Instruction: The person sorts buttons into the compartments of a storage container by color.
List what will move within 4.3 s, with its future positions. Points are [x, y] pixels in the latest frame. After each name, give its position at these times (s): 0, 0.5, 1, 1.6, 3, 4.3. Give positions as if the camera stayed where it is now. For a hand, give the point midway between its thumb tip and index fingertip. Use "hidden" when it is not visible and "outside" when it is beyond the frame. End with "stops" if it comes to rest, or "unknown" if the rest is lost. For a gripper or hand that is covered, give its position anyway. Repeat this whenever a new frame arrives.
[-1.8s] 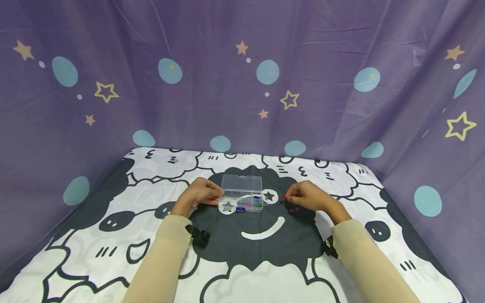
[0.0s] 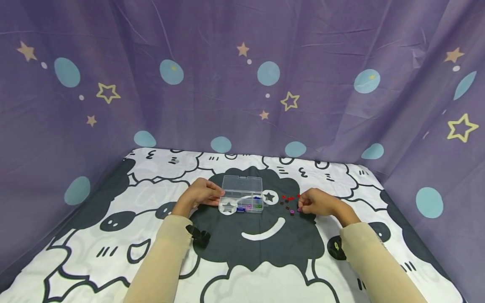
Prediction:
purple button: [299, 210] [296, 206] [291, 203] [284, 201] [262, 202] hidden
right hand: [297, 210] [293, 206] [288, 203] [279, 202] [258, 204] [243, 200]

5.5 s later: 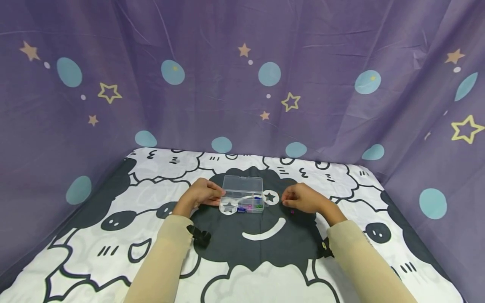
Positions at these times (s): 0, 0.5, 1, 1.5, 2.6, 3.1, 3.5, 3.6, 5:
purple button: [293, 211] [293, 211] [293, 211] [293, 211] [286, 201] [278, 200] [270, 199] [269, 199] [249, 202]
right hand: [278, 203] [288, 209] [288, 213] [290, 212] [282, 202] [274, 201] [267, 200] [265, 200] [244, 200]

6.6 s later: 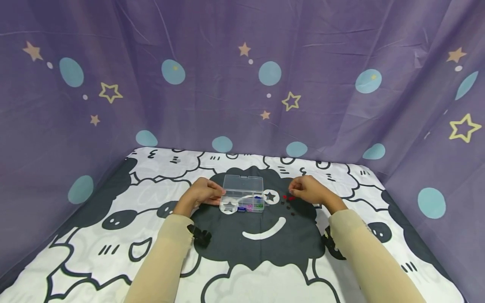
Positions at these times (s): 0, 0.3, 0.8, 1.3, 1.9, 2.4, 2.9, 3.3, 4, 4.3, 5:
red button: [299, 196] [299, 196] [299, 196] [299, 196] [299, 196] [298, 196] [293, 194] [289, 193] [276, 189] [268, 188] [255, 189]
right hand: [285, 192] [290, 194] [295, 197] [295, 197] [294, 196] [294, 196] [289, 194] [284, 193] [270, 189] [263, 188] [250, 189]

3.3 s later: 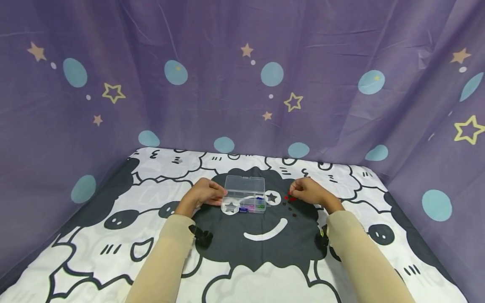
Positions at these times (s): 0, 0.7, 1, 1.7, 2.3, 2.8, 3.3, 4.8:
red button: [290, 194] [278, 190] [270, 189] [257, 190] [254, 191] [253, 192] [249, 197] [249, 197]
right hand: [286, 194] [272, 190] [265, 189] [252, 190] [249, 191] [249, 192] [257, 189] [291, 195]

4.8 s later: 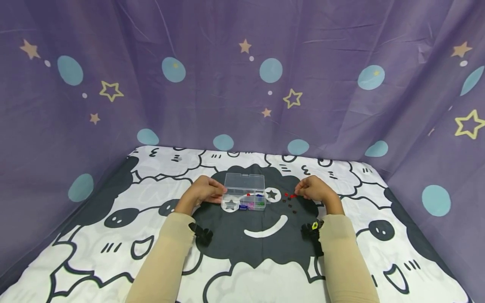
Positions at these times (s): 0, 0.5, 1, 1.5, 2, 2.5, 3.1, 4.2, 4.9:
red button: [294, 196] [294, 196] [294, 196] [294, 196] [295, 196] [294, 195] [289, 190] [262, 188] [253, 192]
right hand: [291, 192] [291, 195] [291, 197] [291, 196] [291, 196] [291, 195] [285, 191] [258, 189] [249, 192]

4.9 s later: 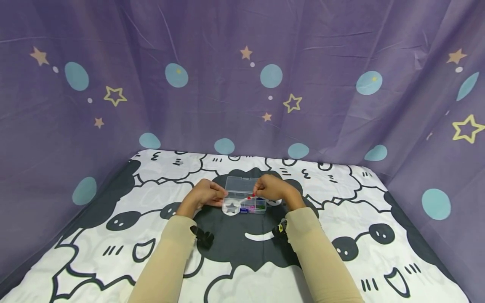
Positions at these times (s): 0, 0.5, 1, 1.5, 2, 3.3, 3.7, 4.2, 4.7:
red button: [292, 200] [292, 200] [292, 200] [292, 200] [293, 200] [289, 194] [284, 190] [273, 187] [264, 190]
right hand: [249, 194] [258, 192] [271, 192] [284, 195] [289, 200] [287, 195] [279, 191] [268, 189] [259, 191]

